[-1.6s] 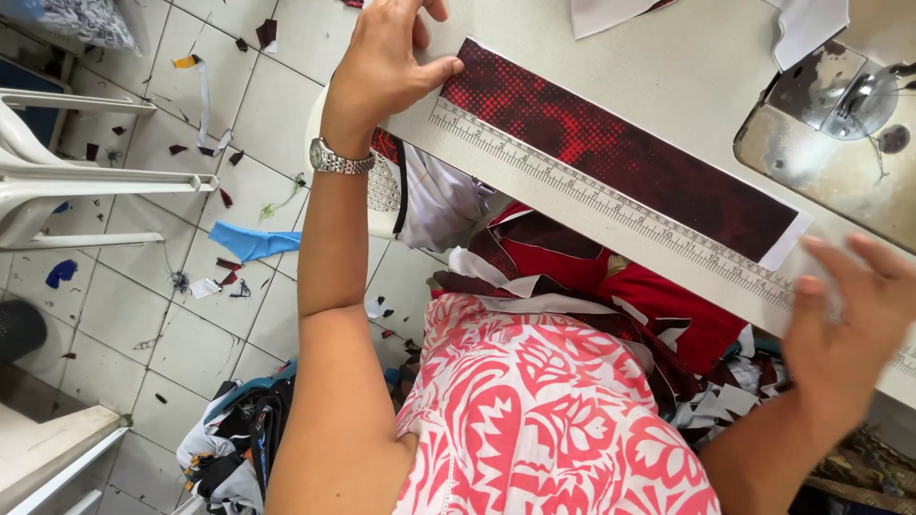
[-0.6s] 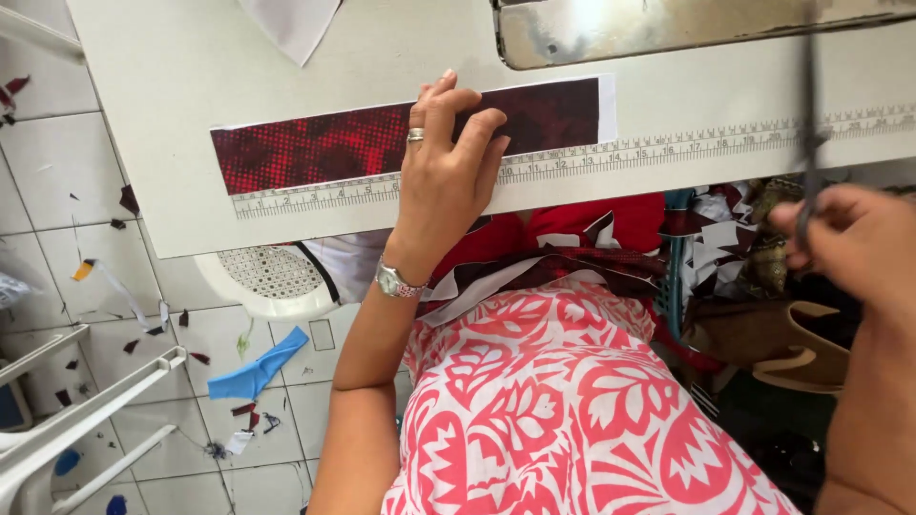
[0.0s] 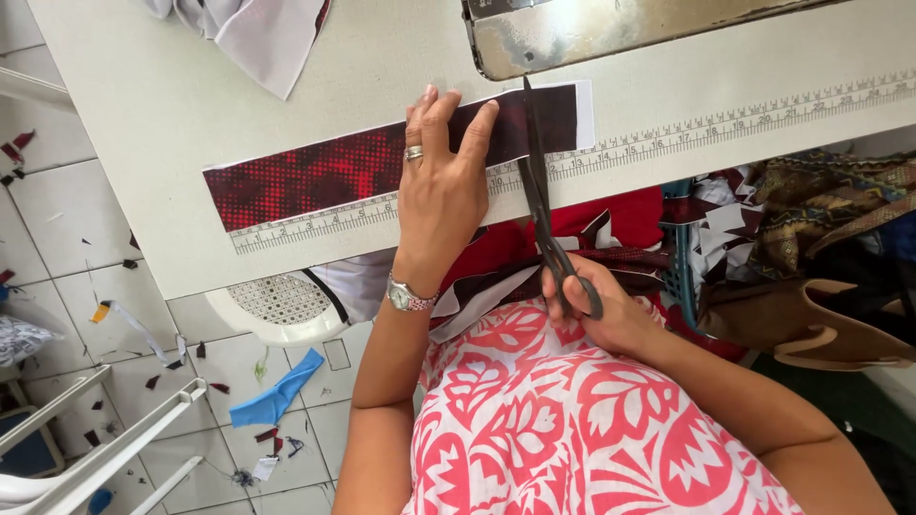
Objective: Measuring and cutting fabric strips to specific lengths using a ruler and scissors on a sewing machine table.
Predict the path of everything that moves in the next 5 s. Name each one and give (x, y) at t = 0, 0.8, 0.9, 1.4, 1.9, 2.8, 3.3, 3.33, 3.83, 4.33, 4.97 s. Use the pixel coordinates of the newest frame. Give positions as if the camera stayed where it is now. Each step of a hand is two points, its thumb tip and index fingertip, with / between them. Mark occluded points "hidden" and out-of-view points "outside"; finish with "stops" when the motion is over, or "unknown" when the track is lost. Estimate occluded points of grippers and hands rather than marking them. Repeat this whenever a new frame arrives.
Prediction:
large black scissors: (540, 200) (540, 190) (543, 184) (838, 65) outside stops
red and black fabric strip with white back: (386, 160) (391, 158) (364, 167) (321, 104) hidden hidden hidden hidden hidden hidden hidden
red and black fabric strip with white back: hidden hidden hidden hidden hidden (475, 276) (331, 361) (358, 337) (280, 410) (384, 361) (336, 280)
left hand: (457, 151)/(491, 104) (471, 144)/(492, 107) (474, 146)/(487, 107) (422, 87)/(368, 2) (389, 90)/(351, 55) (458, 290)/(448, 289) (135, 425)/(135, 417) (180, 422)/(182, 416) outside/(43, 457) (77, 335)/(164, 328) outside
right hand: (570, 281)/(549, 294) (568, 275)/(562, 296) (586, 263)/(566, 289) (809, 138)/(797, 136) (790, 143)/(792, 151) (563, 273)/(539, 243) (480, 315)/(465, 305) (476, 316)/(455, 292) (499, 290)/(485, 288) (668, 332)/(655, 322) (731, 279)/(725, 273)

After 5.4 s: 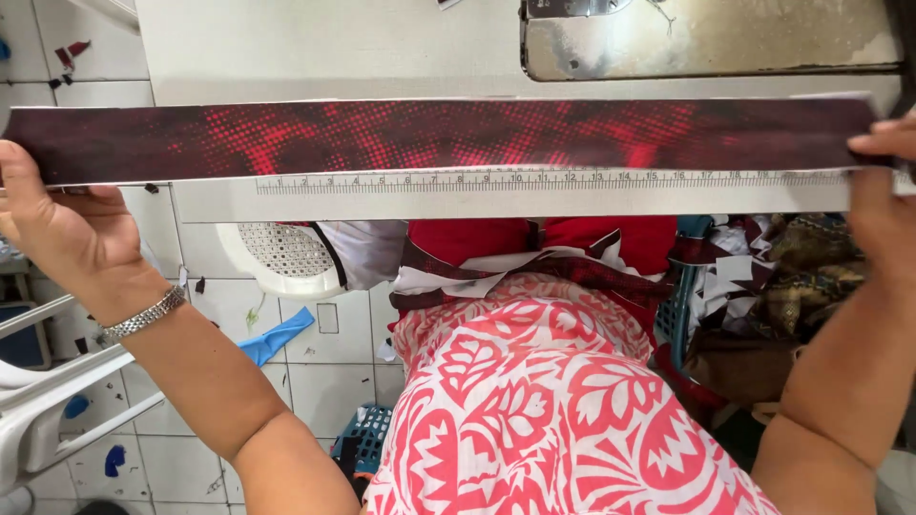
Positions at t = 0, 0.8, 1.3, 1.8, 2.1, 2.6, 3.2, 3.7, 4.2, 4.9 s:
large black scissors: outside outside outside outside outside outside outside (820, 181) (630, 275) (562, 204)
red and black fabric strip with white back: (444, 137) (559, 171) (599, 157) (580, 155) (524, 156) (447, 145) (452, 128) (449, 147) (444, 136) (429, 134)
left hand: (9, 142)/(16, 158) (636, 229)/(615, 165) (393, 154)/(383, 157) (389, 151)/(368, 139) (338, 147)/(286, 121) (267, 132)/(211, 101) (250, 107)/(200, 81) (456, 151)/(445, 136) (518, 130)/(533, 107) (500, 134)/(531, 92)
right hand: (881, 156)/(857, 148) (683, 151)/(691, 101) (789, 131)/(806, 112) (767, 131)/(799, 107) (712, 161)/(694, 151) (622, 170)/(623, 136) (907, 137)/outside (788, 240)/(802, 263) (678, 333)/(634, 350) (579, 281)/(557, 294)

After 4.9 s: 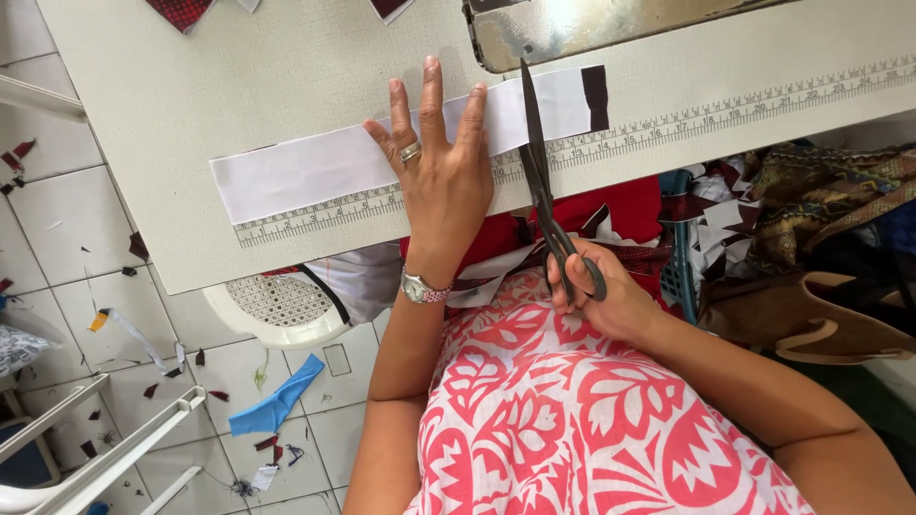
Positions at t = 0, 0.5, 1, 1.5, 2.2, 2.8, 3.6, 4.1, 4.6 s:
large black scissors: (541, 186) (542, 183) (528, 100) (769, 52) (905, 25) stops
red and black fabric strip with white back: (394, 150) (362, 162) (347, 160) outside outside hidden hidden hidden hidden
red and black fabric strip with white back: hidden hidden hidden hidden (528, 264) (508, 275) (483, 329) (467, 262) (445, 165)
left hand: (462, 135)/(483, 87) (463, 138)/(479, 91) (453, 156)/(412, 87) outside (500, 268)/(493, 270) (470, 294)/(467, 293) (308, 369)/(301, 365) unknown
right hand: (574, 259)/(555, 278) (582, 253)/(570, 276) (580, 171)/(576, 141) (801, 113)/(801, 78) (550, 281)/(530, 254) (535, 285)/(521, 252) (702, 321)/(696, 308) unknown

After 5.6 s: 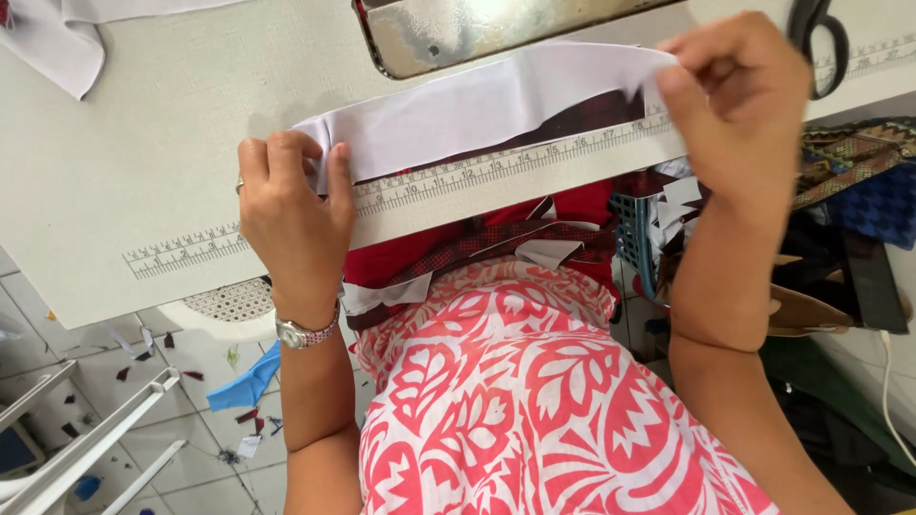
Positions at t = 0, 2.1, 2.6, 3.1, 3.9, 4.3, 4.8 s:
large black scissors: (813, 31) hidden hidden (758, 107) (442, 218) (441, 210) (458, 202)
red and black fabric strip with white back: (479, 112) (345, 148) (339, 149) (316, 165) (302, 163) (300, 164) (261, 177)
left hand: (336, 143)/(312, 153) (136, 202)/(78, 219) (132, 201)/(77, 222) (109, 188)/(88, 189) (371, 134)/(403, 84) (376, 132)/(405, 86) (379, 134)/(374, 85)

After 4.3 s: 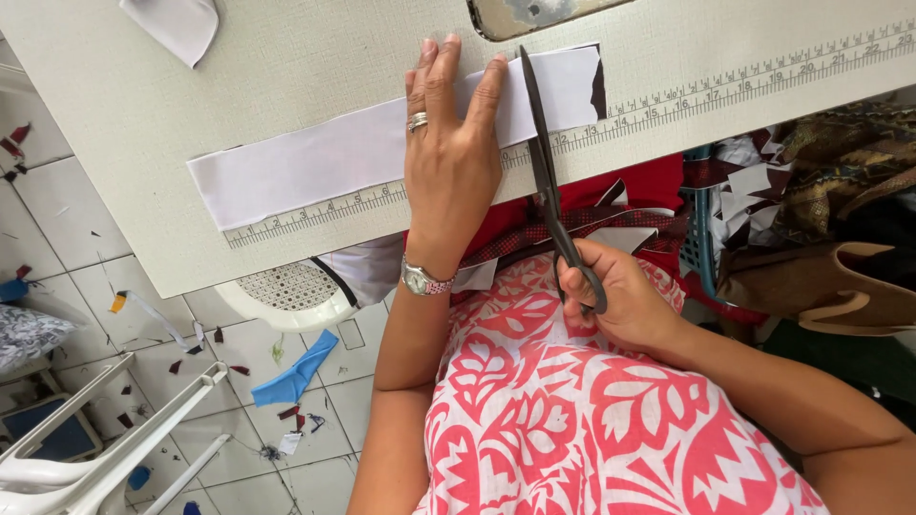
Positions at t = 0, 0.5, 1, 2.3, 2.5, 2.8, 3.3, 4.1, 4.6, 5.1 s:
large black scissors: (545, 179) (576, 169) (724, 174) hidden hidden outside stops
red and black fabric strip with white back: (389, 143) (356, 153) (352, 161) hidden hidden hidden outside stops
red and black fabric strip with white back: hidden hidden hidden (537, 239) (526, 236) (526, 258) (528, 257) (466, 207) (398, 147) (542, 92)
small white fabric scrap: hidden (562, 37) (644, 8) hidden hidden hidden outside stops
left hand: (463, 110)/(499, 61) (470, 110)/(474, 57) (481, 148)/(455, 83) (497, 265)/(485, 253) (472, 266)/(466, 251) (491, 269)/(492, 273) (354, 310)/(362, 302) (132, 348)/(76, 294) (37, 294)/outside (383, 159)/(356, 89)
right hand: (566, 270)/(570, 287) (612, 265)/(590, 274) (700, 279)/(680, 275) unknown

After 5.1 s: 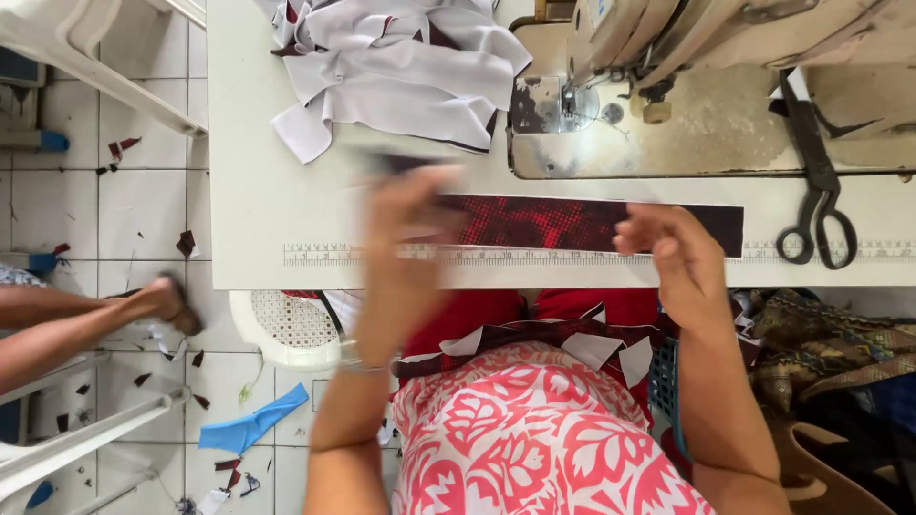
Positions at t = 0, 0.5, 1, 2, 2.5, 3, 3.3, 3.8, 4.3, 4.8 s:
large black scissors: (817, 172) (817, 172) (817, 172) (817, 172) (817, 172) (817, 172) (727, 235) (560, 306) (516, 274) (512, 262)
red and black fabric strip with white back: (551, 223) (567, 231) (582, 235) (454, 240) (444, 234) (439, 230) (429, 236) (427, 235) stops
small white fabric scrap: (790, 87) hidden hidden hidden hidden hidden hidden (599, 282) (590, 278) (590, 278)
left hand: (438, 233)/(441, 188) (416, 211)/(397, 196) (433, 218)/(430, 217) (293, 236)/(254, 232) (291, 227)/(252, 227) (394, 230)/(389, 228) (506, 224)/(507, 217) (495, 222)/(509, 205) stops
right hand: (665, 246)/(636, 209) (676, 218)/(675, 196) (705, 238)/(720, 208) (596, 256)/(595, 238) (643, 260)/(669, 239) (833, 283)/(836, 257) (796, 321)/(812, 313) (669, 435)/(642, 466) (542, 378)/(535, 387) (537, 371)/(540, 391)

